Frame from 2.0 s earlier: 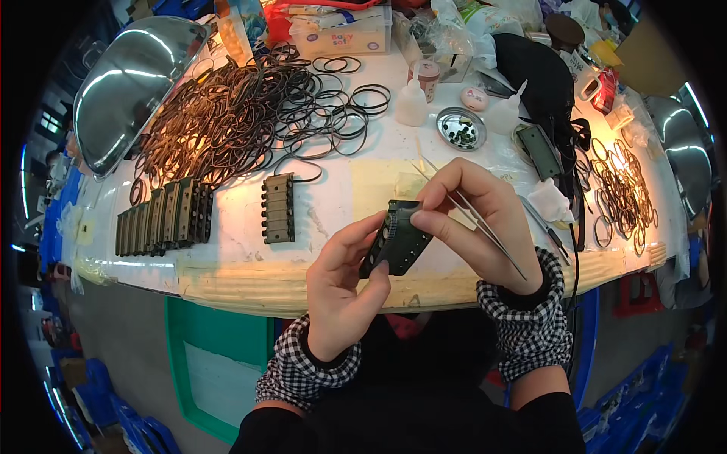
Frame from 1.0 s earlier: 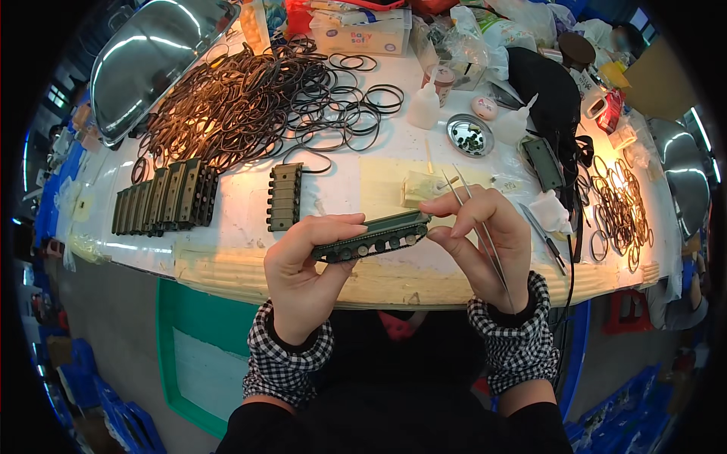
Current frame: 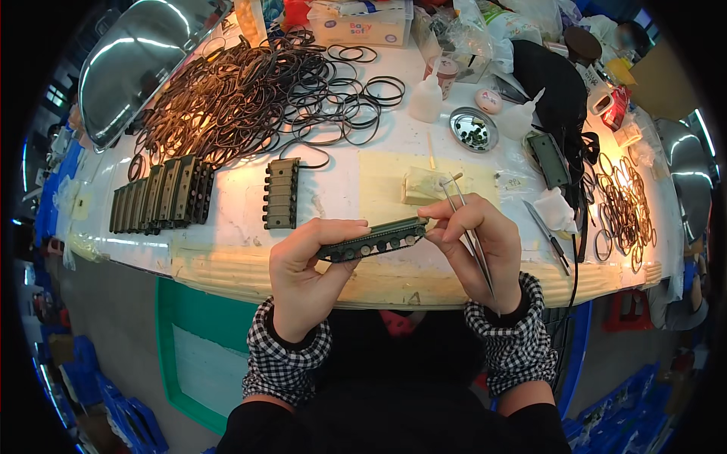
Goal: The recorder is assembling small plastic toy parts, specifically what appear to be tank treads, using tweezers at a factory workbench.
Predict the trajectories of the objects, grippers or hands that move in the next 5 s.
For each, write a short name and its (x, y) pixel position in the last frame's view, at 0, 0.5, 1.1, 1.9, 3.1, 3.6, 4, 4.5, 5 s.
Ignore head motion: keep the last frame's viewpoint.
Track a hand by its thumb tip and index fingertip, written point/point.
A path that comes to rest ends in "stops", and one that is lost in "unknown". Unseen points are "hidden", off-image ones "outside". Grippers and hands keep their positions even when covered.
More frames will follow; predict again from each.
dark green toy tank chassis: (374, 239) (372, 239) (371, 242) (369, 255) (368, 260) (366, 259) (363, 260) (348, 242) (351, 244)
metal tweezers: (474, 244) (471, 245) (471, 258) (461, 263) (452, 270) (451, 269) (448, 268) (493, 209) (494, 254)
thin glue applicator needle: (451, 180) (451, 180) (451, 180) (451, 180) (451, 180) (451, 180) (451, 180) (453, 179) (439, 239)
left hand: (357, 252)/(363, 228) (357, 251)/(360, 228) (356, 255)/(357, 233) (390, 271)/(372, 239) (387, 271)/(364, 250) (387, 270)/(362, 247) (387, 268)/(362, 249) (365, 253)/(339, 234) (372, 253)/(343, 233)
right hand: (431, 234)/(446, 237) (430, 235)/(444, 238) (429, 241)/(445, 244) (412, 260)/(435, 261) (411, 268)/(427, 267) (412, 267)/(425, 265) (409, 267)/(419, 264) (466, 180)/(472, 168) (461, 234)/(463, 217)

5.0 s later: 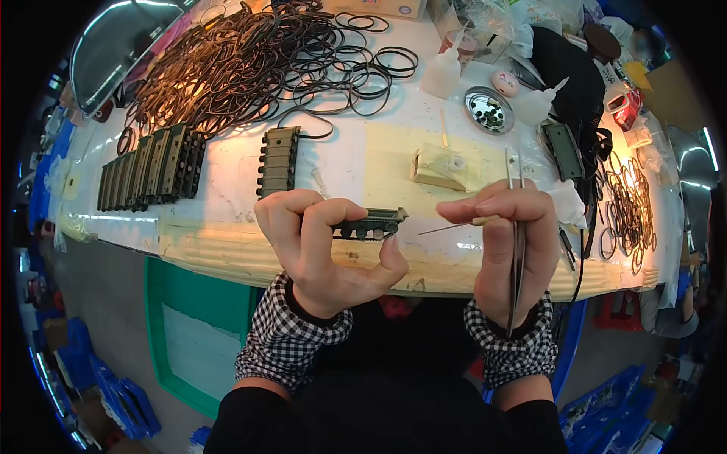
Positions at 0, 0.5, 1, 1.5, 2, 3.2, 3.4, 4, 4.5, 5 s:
dark green toy tank chassis: (356, 225) (357, 226) (355, 225) (351, 224) (211, 131) (210, 61) (209, 60) (212, 58) (214, 57) (301, 87)
metal tweezers: (517, 247) (489, 241) (527, 213) (495, 226) (475, 235) (476, 243) (474, 244) (475, 241) (475, 243) (479, 233)
thin glue applicator needle: (457, 226) (426, 226) (483, 163) (468, 166) stops
left hand: (378, 235)/(348, 212) (380, 236)/(348, 213) (377, 237)/(347, 214) (378, 236)/(346, 215) (177, 110)/(211, 105) (187, 45)/(196, 46) (186, 42)/(197, 45) (190, 38)/(198, 42) (193, 36)/(200, 40) (325, 100)/(297, 73)
right hand: (484, 222)/(484, 203) (446, 217)/(447, 210) (502, 159)/(510, 161) (465, 190)/(472, 170) (449, 202)/(453, 190) (451, 212)/(454, 205) (450, 209)/(453, 203) (449, 209)/(452, 202) (449, 210)/(451, 200) (452, 209)/(455, 196)

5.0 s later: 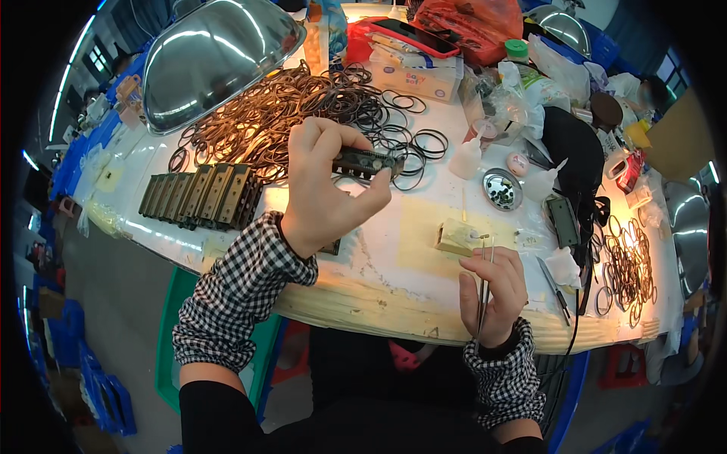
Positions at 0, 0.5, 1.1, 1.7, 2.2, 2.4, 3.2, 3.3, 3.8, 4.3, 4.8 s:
dark green toy tank chassis: (361, 163) (392, 253) (409, 241) (384, 238) (398, 253) (394, 257) (167, 194) (169, 197) (176, 195) stops
metal tweezers: (484, 289) (454, 286) (486, 273) (457, 281) (455, 285) (456, 294) (454, 315) (456, 316) (452, 314) stops
left hand: (378, 177)/(360, 152) (397, 269)/(389, 241) (385, 255)/(363, 191) (383, 245)/(391, 232) (399, 260)/(407, 248) (393, 266)/(398, 258) (167, 208)/(160, 203) (170, 209)/(163, 203) (174, 222)/(176, 216) (175, 220)/(174, 217) (177, 202)/(184, 188)
right hand: (464, 270)/(468, 260) (425, 269)/(431, 243) (457, 258)/(453, 255) (422, 265)/(437, 242) (421, 260)/(437, 248) (422, 266)/(436, 254) (430, 290)/(431, 284) (433, 291)/(433, 283) (429, 291)/(429, 283) (427, 295)/(428, 289) (429, 295)/(429, 289)

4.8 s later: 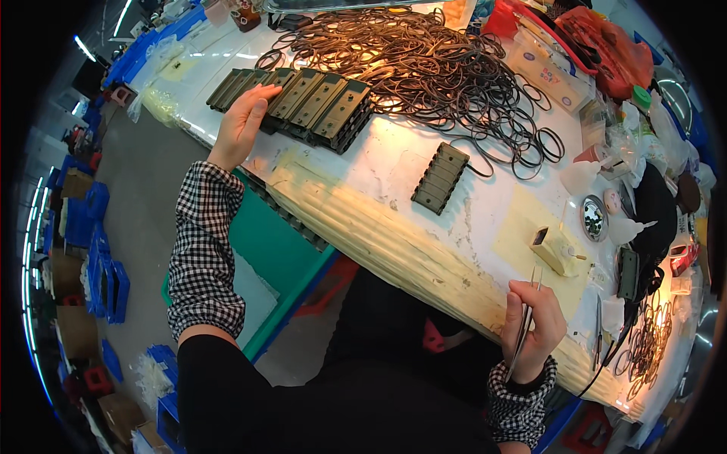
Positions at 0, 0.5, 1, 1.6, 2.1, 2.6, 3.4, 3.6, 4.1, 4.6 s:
left hand: (262, 99)/(274, 88) (197, 135)/(201, 131) (236, 184)/(240, 184) (251, 175)/(250, 175) (248, 179)/(246, 178) (264, 180)/(265, 177) (275, 200)/(276, 191) (267, 190)/(263, 187) (277, 187)/(275, 183) (200, 227)/(214, 218)
right hand: (512, 291)/(517, 286) (517, 298)/(521, 291) (509, 295)/(515, 290) (509, 293)/(512, 287) (507, 292)/(511, 287) (507, 292)/(512, 286) (506, 290)/(510, 286) (503, 291)/(508, 286) (504, 290)/(509, 286) (498, 297)/(504, 292)

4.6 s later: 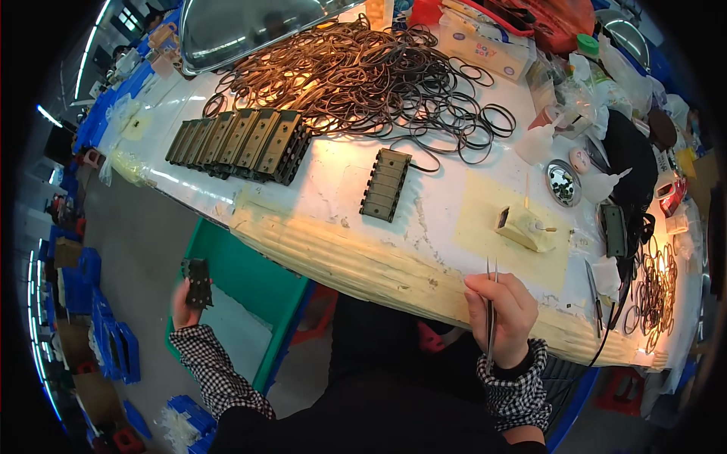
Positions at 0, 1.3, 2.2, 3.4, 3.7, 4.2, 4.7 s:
metal tweezers: (491, 316) (443, 270) (537, 313) hidden hidden hidden hidden
dark green toy tank chassis: (198, 278) (434, 212) (456, 216) (448, 216) (448, 217) (448, 220) (507, 323)
stack of green tank chassis: (199, 292) (418, 213) hidden hidden hidden hidden (441, 215)
black rubber track loop: hidden hidden hidden hidden (673, 290) (676, 265) (567, 277)
left hand: (185, 278)/(196, 266) (449, 209)/(460, 188) (447, 199)/(458, 167) (448, 208)/(450, 154) (446, 209)/(451, 157) (443, 215)/(457, 171) (498, 327)/(533, 294)
right hand: (470, 289)/(474, 284) (421, 248)/(449, 245) (491, 300)/(539, 274) (673, 284)/(676, 278) (679, 288)/(683, 281) (687, 261)/(692, 254) (574, 277)/(577, 265)

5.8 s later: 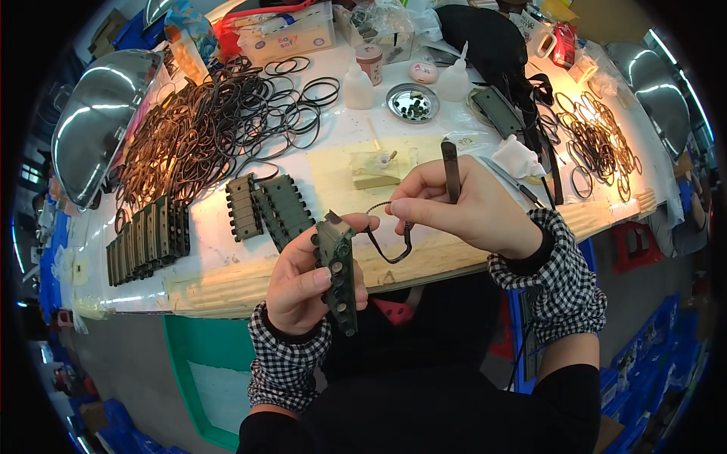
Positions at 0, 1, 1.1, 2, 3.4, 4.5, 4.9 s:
metal tweezers: (451, 176) (456, 249) (458, 246) (449, 212) (434, 233) (411, 225) (429, 187)
dark green toy tank chassis: (337, 276) (364, 282) (361, 283) (341, 276) (349, 240) (361, 244) (366, 246)
black rubber track loop: (389, 232) (397, 241) (392, 230) (391, 237) (363, 244) (352, 225) (364, 222)
left hand: (321, 274)/(356, 223) (350, 293)/(383, 240) (347, 293)/(380, 239) (330, 275)/(361, 215) (353, 249)/(343, 214) (354, 241)/(349, 207) (359, 242)/(359, 208)
right hand: (398, 213)/(392, 212) (411, 220)/(403, 207) (413, 217)/(403, 206) (404, 229)/(398, 217) (383, 217)/(380, 204) stops

